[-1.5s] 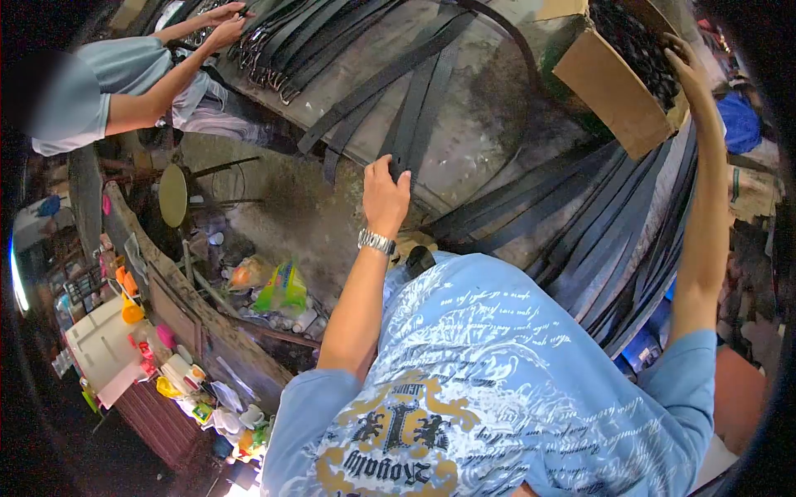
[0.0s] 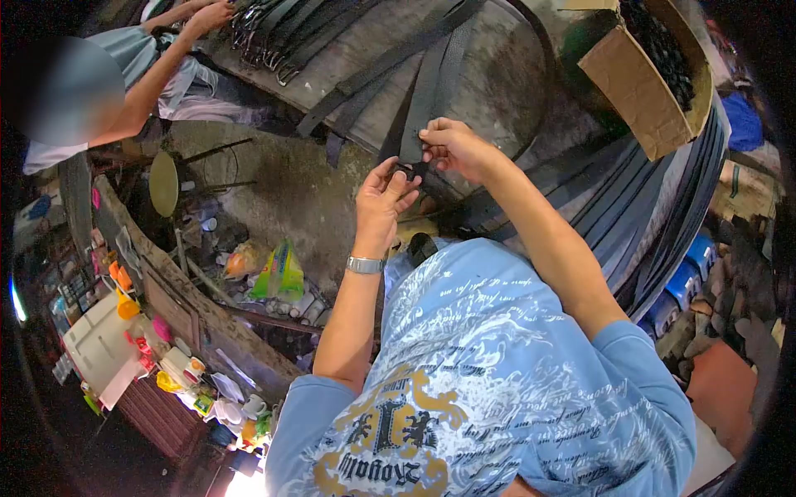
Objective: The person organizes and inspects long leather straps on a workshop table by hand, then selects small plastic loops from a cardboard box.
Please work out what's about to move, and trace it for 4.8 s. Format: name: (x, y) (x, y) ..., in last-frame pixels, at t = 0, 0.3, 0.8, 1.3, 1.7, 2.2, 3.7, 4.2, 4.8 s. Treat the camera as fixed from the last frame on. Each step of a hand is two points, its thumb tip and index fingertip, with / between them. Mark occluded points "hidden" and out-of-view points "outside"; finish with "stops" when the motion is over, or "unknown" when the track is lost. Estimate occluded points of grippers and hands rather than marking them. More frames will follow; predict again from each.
long black leather strap: (424, 93) (427, 88) (424, 86) (425, 83) (422, 83) (400, 46) (394, 71) stops
long black leather strap: hidden hidden hidden hidden hidden (426, 79) (438, 77) (425, 99) (431, 106)
small black loop: (404, 170) (412, 163) (419, 151) (419, 134) hidden hidden hidden hidden hidden
small black loop: hidden hidden hidden hidden hidden hidden (464, 178) (428, 203) (414, 219)
left hand: (401, 172)/(397, 161) (411, 165)/(404, 155) (416, 147)/(408, 146) (396, 103)/(411, 117) (419, 115)/(407, 105) (375, 102)/(359, 96) (455, 179)/(460, 187) (424, 217)/(420, 201) (406, 229)/(403, 209)
right hand: (420, 132)/(428, 136) (419, 139)/(428, 141) (422, 139)/(427, 141) (417, 160)/(428, 170) (405, 170)/(408, 175) (666, 51)/(661, 41) (472, 188)/(470, 161) (420, 175)/(426, 177) (434, 153)/(444, 155)

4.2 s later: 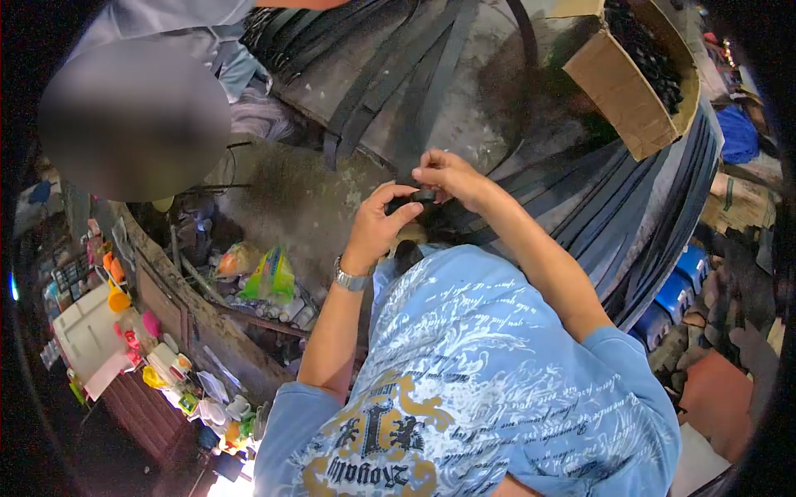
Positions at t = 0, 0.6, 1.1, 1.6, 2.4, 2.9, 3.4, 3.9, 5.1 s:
long black leather strap: (442, 81) (442, 81) (442, 81) (442, 81) (442, 81) (442, 81) (447, 80) (458, 77) (465, 78)
small black loop: (420, 196) (406, 212) (411, 212) (410, 208) (395, 151) stops
small black loop: hidden hidden hidden hidden hidden hidden hidden (655, 92) (463, 163)
left hand: (416, 209)/(413, 194) (398, 221)/(396, 203) (409, 220)/(407, 201) (409, 214)/(406, 204) (398, 157)/(385, 147) (383, 180)/(367, 166) (431, 179)/(417, 159) (463, 167)/(461, 153) (454, 155)/(459, 168)
right hand: (414, 170)/(419, 173) (428, 148)/(437, 150) (425, 150)/(431, 151) (421, 149)/(428, 149) (400, 211)/(405, 213) (651, 60)/(659, 53) (658, 76)/(650, 56) (655, 102)/(650, 71) (468, 145)/(465, 150)

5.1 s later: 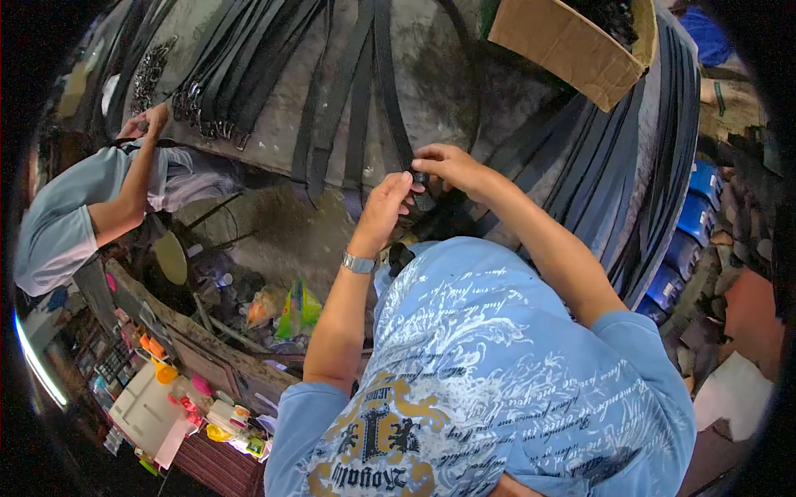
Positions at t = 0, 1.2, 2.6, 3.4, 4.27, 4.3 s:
long black leather strap: (470, 62) (470, 62) (470, 62) (451, 124) (480, 56) (481, 55)
small black loop: (418, 178) (406, 210) (375, 158) (376, 159) hidden hidden
left hand: (404, 175)/(416, 184) (392, 197)/(407, 207) (370, 202)/(358, 195) (412, 214)/(410, 208) (456, 170)/(459, 170) (457, 169)/(460, 170)
right hand: (416, 159)/(417, 162) (399, 166)/(409, 169) (417, 170)/(421, 159) (445, 203)/(441, 201) (610, 2)/outside (602, 1)/outside

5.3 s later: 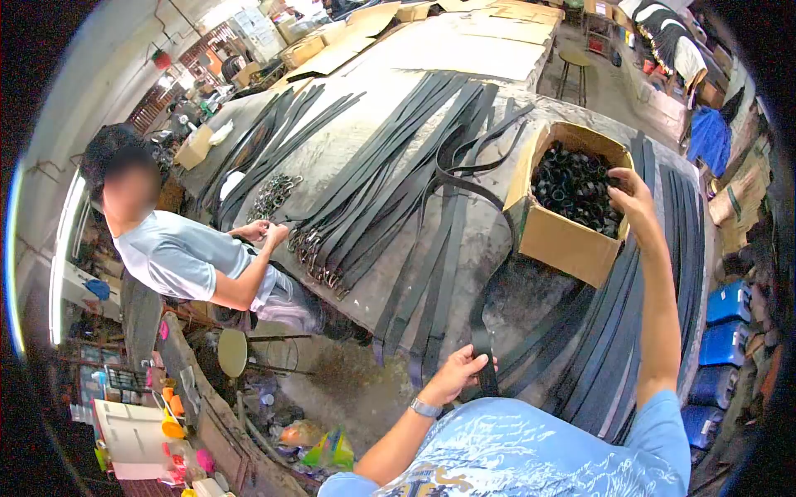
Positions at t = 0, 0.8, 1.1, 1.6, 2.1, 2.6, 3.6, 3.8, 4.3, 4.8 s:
long black leather strap: (507, 224) (494, 271) (491, 273) (484, 277) (479, 282) (479, 284) (471, 289) (488, 286) (451, 259) (486, 169)
small black loop: (614, 183) (532, 358) (528, 360) (520, 367) (509, 352) (509, 355) (479, 359) hidden hidden hidden
left hand: (486, 357)/(491, 355) (501, 316)/(500, 311) (499, 315)/(500, 312) (509, 332)/(509, 331) (505, 338)/(505, 340) (504, 339)/(505, 341) (482, 367)/(484, 353) (461, 388)/(470, 376) (372, 464)/(374, 460) (391, 464)/(388, 458)
right hand: (610, 189)/(608, 174) (536, 363)/(534, 350) (533, 361)/(531, 350) (520, 371)/(518, 356) (513, 372)/(511, 362) (512, 373)/(509, 371) (481, 394)/(479, 389) (479, 374)/(470, 375) (447, 261)/(445, 260) (467, 94)/(467, 85)

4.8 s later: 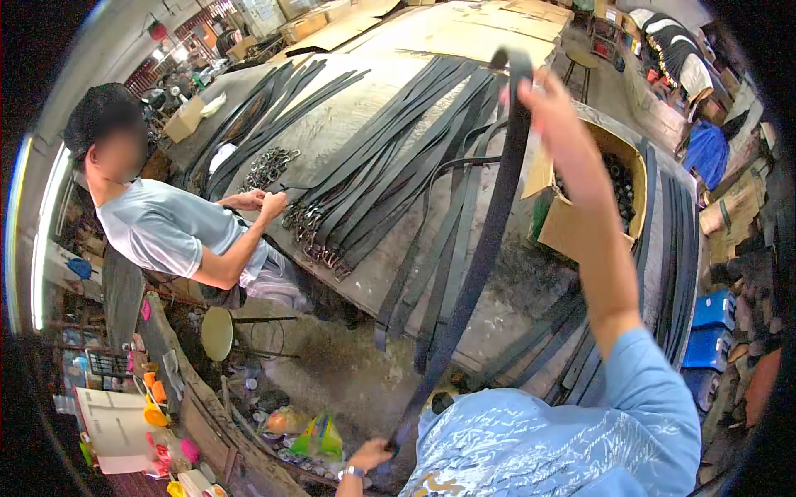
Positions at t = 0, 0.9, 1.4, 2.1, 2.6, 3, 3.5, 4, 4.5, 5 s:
long black leather strap: (512, 155) (483, 222) stops
long black leather strap: hidden (577, 334) (577, 334) (565, 332) (561, 331) (547, 321) stops
left hand: (393, 456)/(389, 449) (436, 340)/(428, 331) (513, 369)/(506, 351) (501, 355)/(494, 348) (512, 363)/(509, 349) (508, 355)/(503, 339) (500, 369)/(495, 356) (489, 370)/(486, 362) (483, 365)/(482, 357) (482, 365)/(480, 358)
right hand: (520, 77)/(515, 68) (607, 367)/(614, 355) (533, 369)/(552, 359) (542, 377)/(554, 364) (545, 376)/(553, 363) (545, 374)/(553, 365) (602, 330)/(605, 323) (607, 203)/(603, 196) (611, 189)/(603, 184) (599, 210)/(598, 209)

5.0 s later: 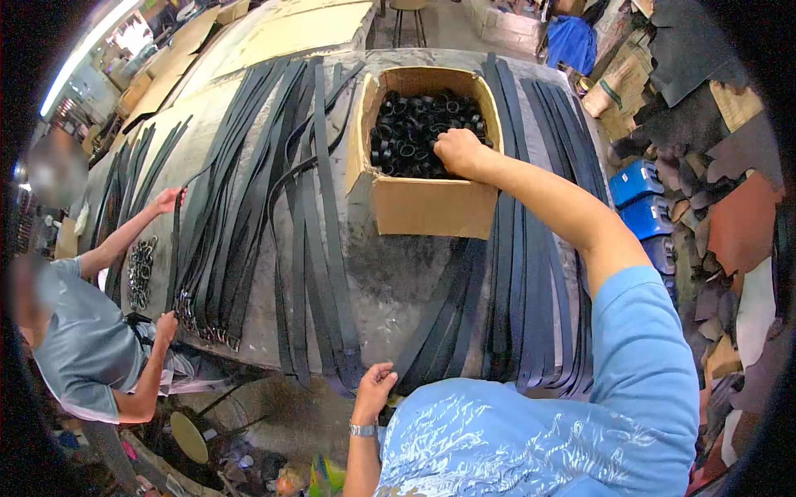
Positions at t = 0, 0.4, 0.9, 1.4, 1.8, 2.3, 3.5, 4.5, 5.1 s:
long black leather strap: (439, 296) (439, 296) (439, 296) (439, 296) (441, 312) (438, 320) (449, 311) (455, 299) (462, 300)
small black loop: hidden hidden (457, 160) (415, 375) (407, 384) (404, 397) (434, 374) (433, 370) hidden
left hand: (396, 375)/(393, 366) (397, 375)/(394, 366) (399, 377)/(399, 369) (422, 383)/(423, 378) (410, 390)/(415, 383) (412, 401)/(411, 399) (440, 381)/(432, 368) (436, 375)/(433, 370) (423, 391)/(420, 385)
right hand: (447, 159)/(447, 158) (449, 147)/(439, 137) (466, 169)/(444, 158) (430, 370)/(417, 351) (428, 360)/(429, 365) (430, 356)/(430, 359) (444, 374)/(440, 371) (443, 361)/(440, 370) (439, 361)/(439, 367)

